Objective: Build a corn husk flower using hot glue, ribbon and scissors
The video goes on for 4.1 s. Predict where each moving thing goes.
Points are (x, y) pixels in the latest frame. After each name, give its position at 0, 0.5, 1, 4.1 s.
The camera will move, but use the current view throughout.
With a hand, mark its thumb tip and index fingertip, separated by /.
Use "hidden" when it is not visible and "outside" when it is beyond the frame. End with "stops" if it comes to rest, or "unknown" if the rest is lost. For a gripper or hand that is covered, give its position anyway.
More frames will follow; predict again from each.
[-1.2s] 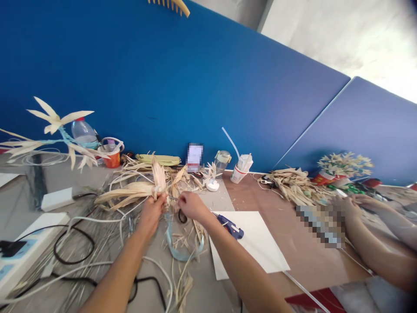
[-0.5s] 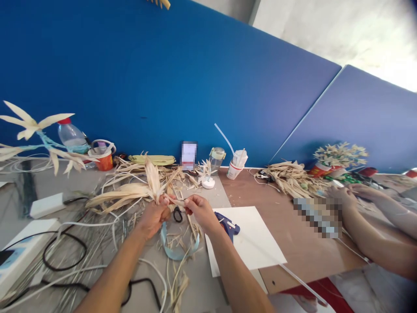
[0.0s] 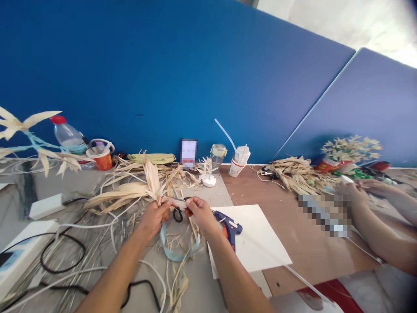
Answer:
right hand: (188, 200)/(187, 207) (185, 204)/(188, 204) (222, 210)/(219, 210) (188, 205)/(189, 204)

